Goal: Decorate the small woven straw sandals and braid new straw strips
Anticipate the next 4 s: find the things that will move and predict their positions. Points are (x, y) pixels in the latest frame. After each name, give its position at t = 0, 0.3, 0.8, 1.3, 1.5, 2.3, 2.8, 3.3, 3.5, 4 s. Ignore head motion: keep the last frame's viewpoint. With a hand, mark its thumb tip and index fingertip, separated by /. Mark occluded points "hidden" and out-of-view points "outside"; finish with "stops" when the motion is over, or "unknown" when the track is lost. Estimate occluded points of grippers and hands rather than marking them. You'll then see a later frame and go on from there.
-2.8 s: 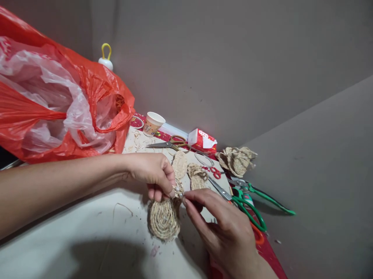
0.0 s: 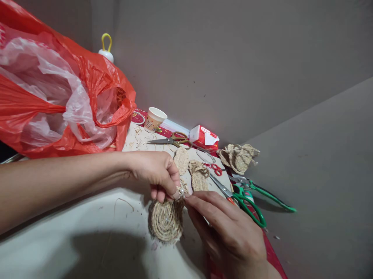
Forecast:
woven straw sandal with beaded strap: (167, 216) (166, 216) (172, 213) (177, 213) (185, 215) (203, 213) (205, 205) (200, 173) (199, 174) (183, 167)
left hand: (178, 200)/(177, 194) (178, 200)/(176, 195) (184, 196)/(179, 189) (192, 197)/(188, 192) (198, 182)/(197, 177) (214, 211)/(205, 205) (213, 193)/(198, 184) (192, 159)/(186, 160) (192, 158)/(186, 159) (176, 157)/(175, 159)
right hand: (194, 206)/(182, 202) (192, 207)/(184, 202) (188, 201)/(191, 176) (196, 200)/(187, 186) (205, 202)/(204, 183) (214, 194)/(217, 172) (219, 190)/(220, 166) (232, 203)/(228, 182) (240, 203)/(234, 185) (255, 223)/(241, 209)

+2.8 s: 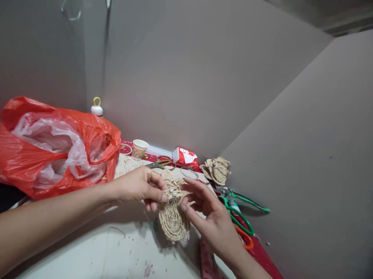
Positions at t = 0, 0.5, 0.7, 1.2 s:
woven straw sandal with beaded strap: (174, 215) (170, 191) (170, 191) (163, 188)
left hand: (174, 203)/(167, 198) (164, 180)/(160, 182) (164, 180)/(160, 181) (157, 180)/(156, 182)
right hand: (184, 201)/(184, 182) (191, 209)/(187, 194) (197, 208)/(192, 195) (217, 224)/(210, 217)

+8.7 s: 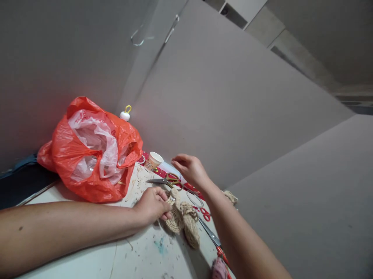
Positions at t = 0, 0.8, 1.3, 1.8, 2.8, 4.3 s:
woven straw sandal with beaded strap: (174, 217) (170, 220) (171, 216) (176, 216) (174, 223) (181, 224)
small white pearl bead: hidden hidden (172, 157) (182, 211) (178, 211) (184, 214)
left hand: (171, 207)/(167, 200) (168, 214)/(166, 204) (169, 210)/(167, 201) (173, 213)/(170, 205) (174, 222)/(174, 210) (179, 214)/(176, 210)
right hand: (173, 162)/(171, 165) (150, 160)/(152, 159) (171, 156)/(173, 161) (181, 215)/(181, 214) (182, 220)/(177, 214) (190, 227)/(186, 217)

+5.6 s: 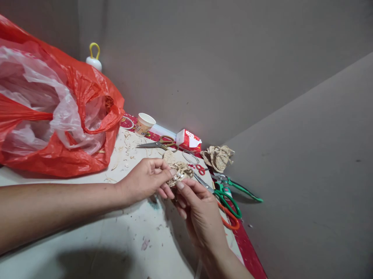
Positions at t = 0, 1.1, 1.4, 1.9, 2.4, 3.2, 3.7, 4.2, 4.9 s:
woven straw sandal with beaded strap: (177, 183) (179, 182) (181, 181) (181, 182) (181, 181) (162, 205) (151, 199) stops
left hand: (180, 172)/(173, 179) (182, 181)/(178, 183) (181, 179)/(178, 183) (185, 184)/(178, 184) (181, 176)/(177, 183) (171, 191)/(169, 182) (161, 188)/(159, 178) (157, 191)/(156, 179) (154, 193)/(155, 183)
right hand: (178, 181)/(179, 184) (180, 184)/(183, 189) (181, 183)/(182, 188) (183, 185)/(181, 187) (181, 183)/(179, 189) (215, 188)/(214, 195) (180, 126)/(179, 127) (138, 121)/(139, 119) (138, 124)/(139, 122)

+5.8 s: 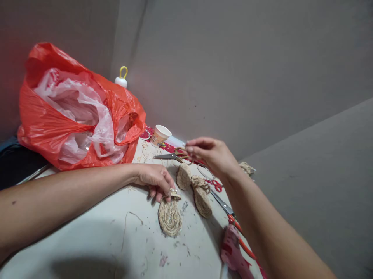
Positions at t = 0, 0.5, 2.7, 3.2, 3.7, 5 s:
woven straw sandal with beaded strap: (170, 214) (173, 214) (203, 209) (202, 210) (203, 208) (203, 197)
small white pearl bead: (184, 146) (187, 225) hidden hidden hidden hidden
left hand: (170, 198)/(174, 193) (176, 198)/(177, 196) (198, 210)/(200, 204) (198, 211)/(199, 205) (199, 211)/(199, 206) (201, 195)/(197, 185)
right hand: (186, 148)/(186, 147) (189, 226)/(184, 222) unknown

